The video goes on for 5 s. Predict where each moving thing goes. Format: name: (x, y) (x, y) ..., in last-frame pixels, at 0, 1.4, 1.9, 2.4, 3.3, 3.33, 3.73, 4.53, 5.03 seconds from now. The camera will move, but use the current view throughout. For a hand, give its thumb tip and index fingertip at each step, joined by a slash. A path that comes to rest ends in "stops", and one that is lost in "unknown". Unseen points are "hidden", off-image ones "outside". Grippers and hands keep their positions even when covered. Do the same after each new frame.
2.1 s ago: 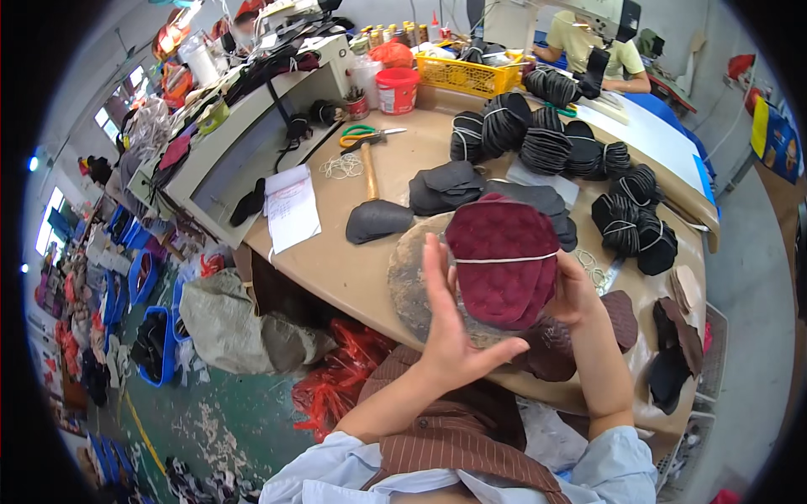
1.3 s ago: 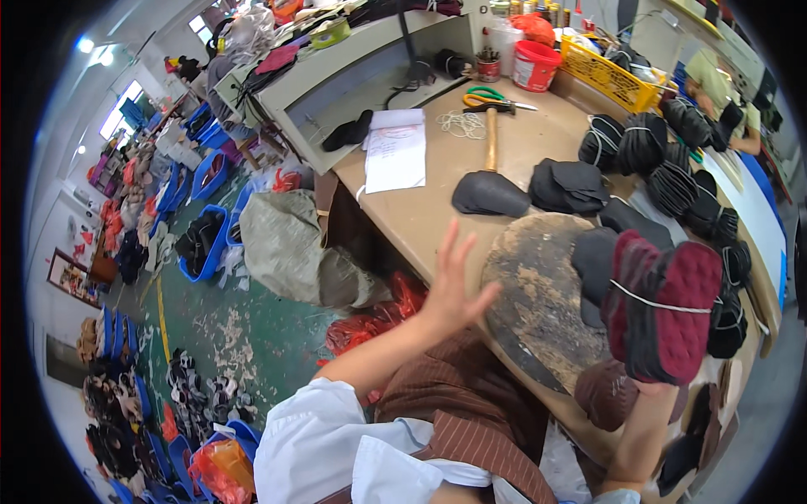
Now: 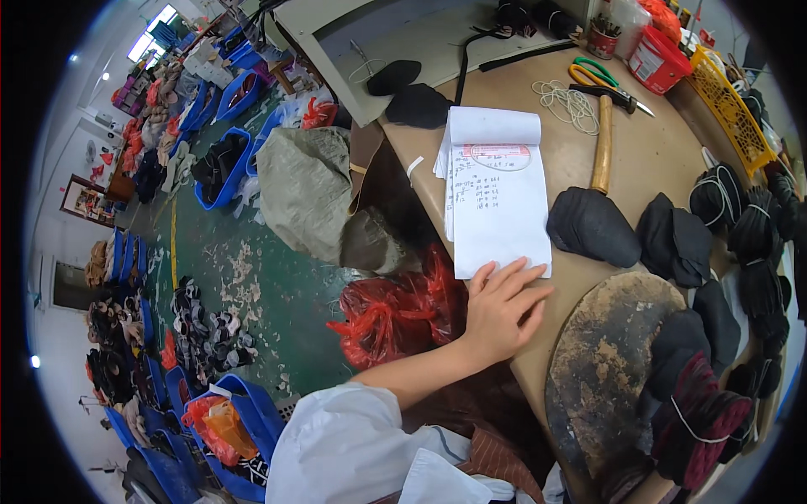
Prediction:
tied bundle of maroon fabric pieces: (700, 422) (715, 469) (714, 502) (705, 502) (705, 450) stops
left hand: (538, 304)/(546, 289) (561, 312)/(573, 299) (564, 316)/(571, 303) (552, 309)/(558, 296) (536, 289)/(543, 279) stops
right hand: (717, 427)/(715, 388) (702, 501)/(713, 462) outside/(712, 490) outside (698, 476)/(700, 457) (699, 475)/(701, 456) (713, 482)/(702, 457) (696, 479)/(693, 468) (718, 468)/(711, 472)

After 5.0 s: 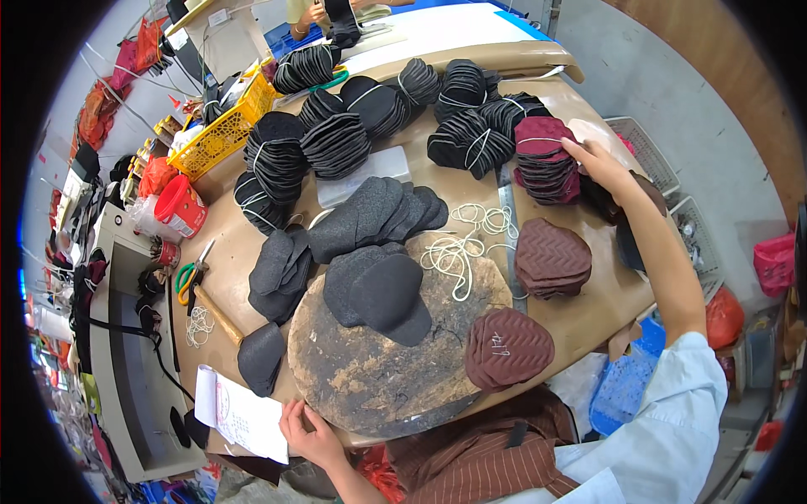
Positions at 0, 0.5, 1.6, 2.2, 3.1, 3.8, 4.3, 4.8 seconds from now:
tied bundle of maroon fabric pieces: (546, 160) (523, 184) (371, 398) (388, 386) (402, 398) (387, 412) (385, 416) (376, 407)
left hand: (306, 411)/(301, 405) (303, 411)/(295, 403) (380, 434)/(360, 435) (416, 437)/(398, 431) (397, 440)/(393, 424) (399, 437)/(358, 426) (344, 429)/(304, 394) (400, 457)/(319, 416)
right hand: (565, 146)/(581, 143) (531, 200)/(553, 152) (407, 429)/(356, 336) (375, 354)/(368, 314) (395, 348)/(390, 326) (411, 433)/(373, 347) (403, 424)/(375, 369) (413, 387)/(374, 381)

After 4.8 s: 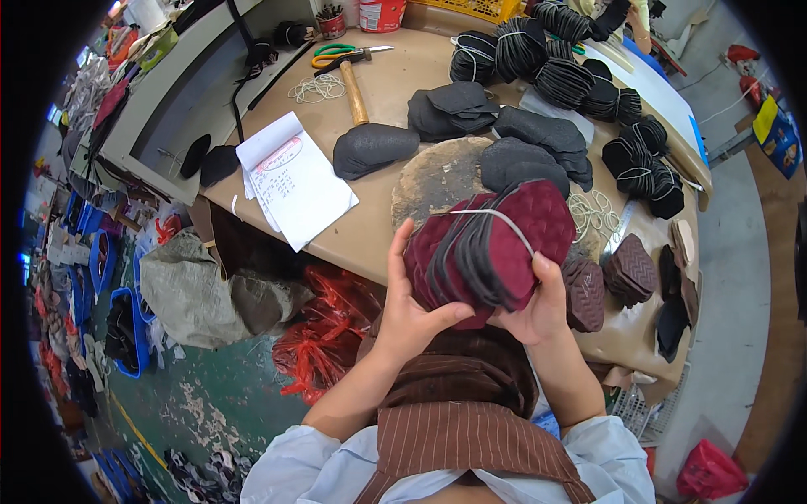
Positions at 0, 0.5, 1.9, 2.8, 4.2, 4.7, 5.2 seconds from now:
tied bundle of maroon fabric pieces: (489, 249) (494, 262) (535, 279) (538, 286) (482, 266) (495, 261) (507, 272)
left hand: (474, 306)/(414, 222) (472, 293)/(443, 218) (473, 282)/(492, 244) (462, 264)/(478, 235) (480, 339)/(448, 216) (480, 306)/(473, 202) (489, 310)/(500, 239)
right hand: (540, 254)/(494, 232) (549, 242)/(497, 228) (533, 267)/(504, 244) (533, 275)/(505, 255) (516, 291)/(518, 253) (501, 292)/(521, 251) (509, 301)/(531, 282)

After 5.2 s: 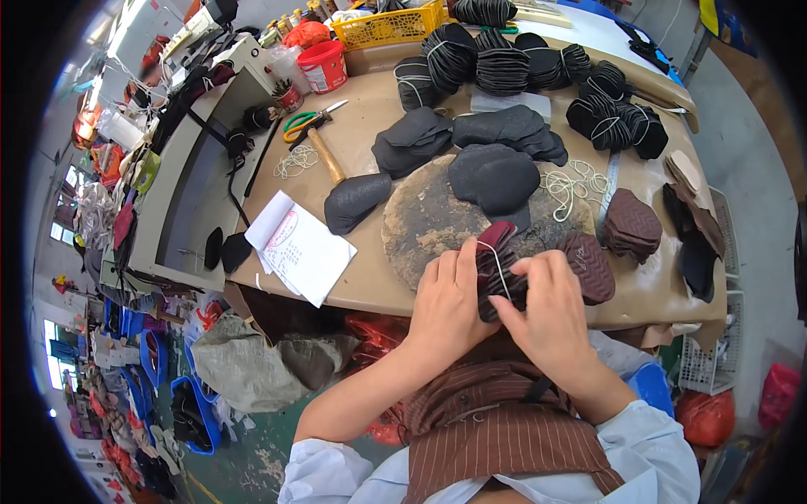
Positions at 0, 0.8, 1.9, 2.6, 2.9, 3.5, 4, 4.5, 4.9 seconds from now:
tied bundle of maroon fabric pieces: (499, 271) (388, 241) (446, 329) (612, 250) (726, 118) (670, 116) stops
stack of long black-and-brown fabric pieces: (692, 217) (692, 217) (692, 217) (692, 217) (692, 217) (692, 217) (686, 216) (685, 213) (676, 207)
left hand: (493, 311)/(476, 245) (355, 275)/(374, 221) (420, 352)/(427, 328) (526, 351)/(473, 248) (480, 299)/(452, 246) (492, 302)/(478, 252) (493, 306)/(493, 269) (481, 262)/(475, 224) (514, 229)/(524, 180)
right hand: (501, 299)/(515, 275) (589, 250)/(586, 188) (464, 444)/(466, 413) (616, 286)/(632, 216) (729, 116)/(712, 109) (700, 137)/(700, 136) (689, 208)/(692, 203) (676, 213)/(684, 211) (672, 216)/(680, 199)

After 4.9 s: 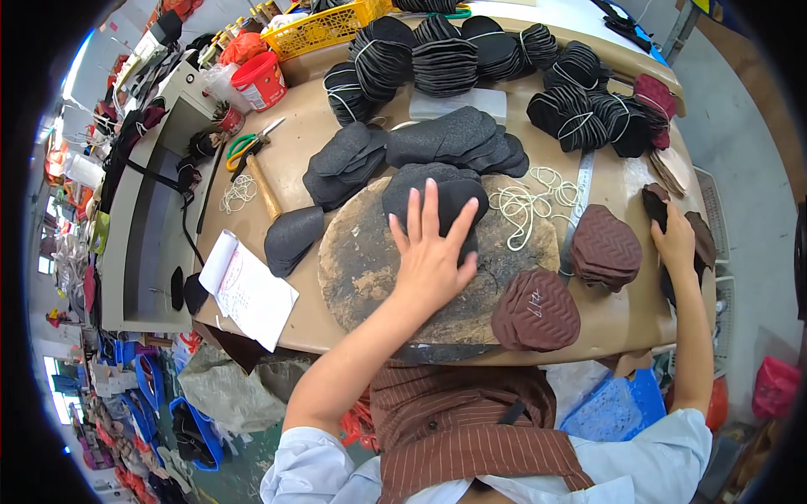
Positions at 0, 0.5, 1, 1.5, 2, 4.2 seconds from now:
stack of long black-and-brown fabric pieces: (662, 210) (682, 201) (534, 281) (405, 330) (418, 365) (426, 403)
left hand: (466, 257)/(473, 203) (402, 229)/(432, 186) (469, 310)/(454, 210) (415, 342)/(412, 319) (407, 395)/(410, 373) (360, 411)/(383, 355)
right hand: (657, 221)/(667, 201) (680, 209)/(689, 207) (563, 271)/(534, 235) (434, 364)/(426, 328) (463, 381)/(431, 342) (451, 435)/(451, 428)

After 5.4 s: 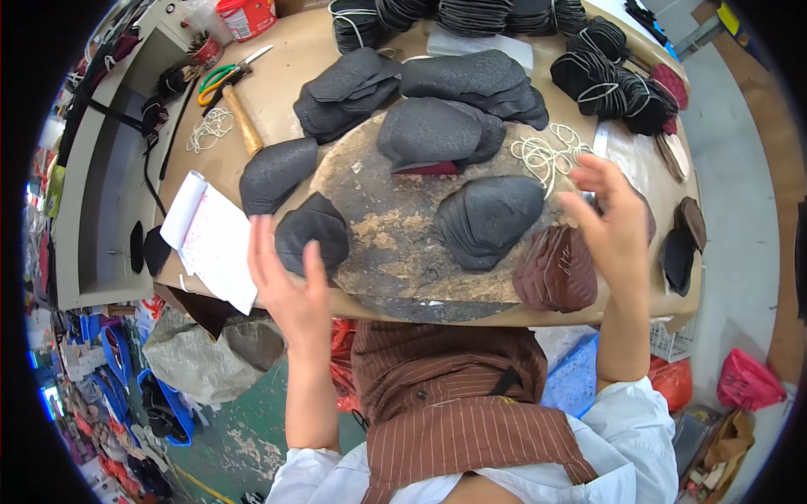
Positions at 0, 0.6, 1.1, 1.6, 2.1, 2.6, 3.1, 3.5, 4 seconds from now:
stack of long black-and-brown fabric pieces: (489, 219) (488, 200) (450, 269) (456, 272) (453, 252) (453, 249) (452, 266) (447, 274) (453, 269)
brown quilted fabric stack with white marking: (555, 268) (548, 268) (576, 249) (582, 241) (576, 224) (570, 206) (562, 186) (566, 166) (566, 166)
brown quilted fabric stack: (641, 217) (641, 217) (641, 217) (641, 217) (641, 217) (641, 217) (641, 217) (641, 217) (625, 243)
left hand: (313, 246)/(276, 218) (487, 248)/(500, 210) (426, 328)/(453, 291) (404, 330)/(417, 284) (537, 283)/(512, 239) (516, 268)/(497, 231) (496, 278)/(493, 240) (485, 290)/(487, 255) (447, 328)/(456, 305)
right hand: (559, 202)/(576, 166) (548, 283)/(565, 241) (586, 258)/(590, 217) (602, 247)/(601, 213) (586, 208)/(584, 180) (579, 222)/(579, 195) (578, 200)/(595, 152) (648, 189)/(651, 176) (625, 259)/(640, 220)

